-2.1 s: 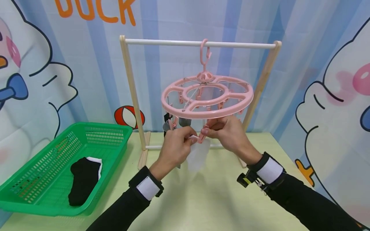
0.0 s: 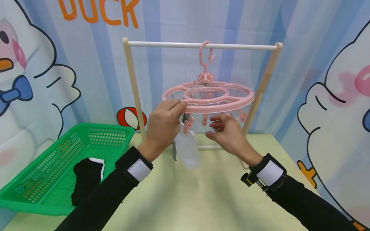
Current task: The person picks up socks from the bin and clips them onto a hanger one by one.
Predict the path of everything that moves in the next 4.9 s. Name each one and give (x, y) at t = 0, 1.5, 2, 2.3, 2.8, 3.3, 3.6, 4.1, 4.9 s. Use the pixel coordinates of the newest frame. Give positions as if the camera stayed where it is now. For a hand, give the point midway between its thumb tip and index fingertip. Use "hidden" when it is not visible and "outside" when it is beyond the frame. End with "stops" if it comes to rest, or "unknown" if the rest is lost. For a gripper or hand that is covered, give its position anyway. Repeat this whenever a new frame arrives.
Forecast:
black sock: (87, 180) (87, 180) (87, 180) (88, 181) (90, 182) (104, 169) (141, 174) (202, 182) (199, 146)
left hand: (185, 108) (141, 109) unknown
right hand: (207, 125) (200, 116) (200, 115) (200, 116) (201, 117) (201, 118) (201, 118) (202, 118) (205, 115)

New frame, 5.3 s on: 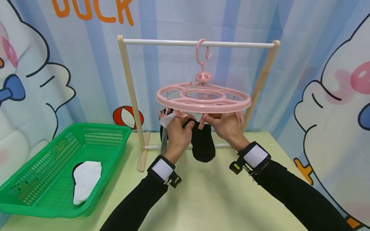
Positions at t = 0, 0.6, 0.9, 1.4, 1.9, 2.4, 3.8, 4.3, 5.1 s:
black sock: (202, 142) (195, 142) (197, 139) (197, 137) (200, 138) (196, 137) stops
left hand: (193, 120) (193, 116) (192, 117) (192, 127) (195, 119) (203, 108) (189, 112) (188, 112) unknown
right hand: (202, 114) (201, 113) (200, 116) (200, 116) (199, 116) (201, 117) (204, 120) (203, 130) (202, 132)

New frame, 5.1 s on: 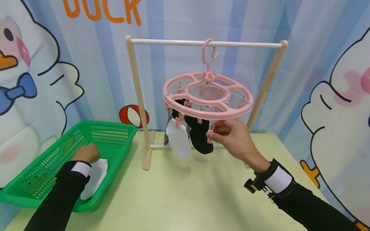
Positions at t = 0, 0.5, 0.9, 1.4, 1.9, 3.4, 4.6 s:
white sock: (95, 177) (97, 177) (121, 171) (160, 161) (199, 165) (206, 159) (184, 147)

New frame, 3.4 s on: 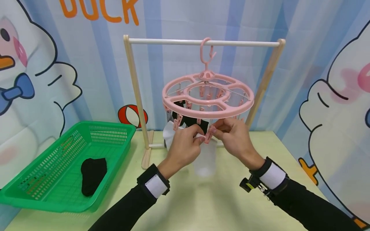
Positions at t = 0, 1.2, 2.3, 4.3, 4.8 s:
white sock: (205, 158) (179, 145) stops
left hand: (203, 135) (202, 112) (182, 109) unknown

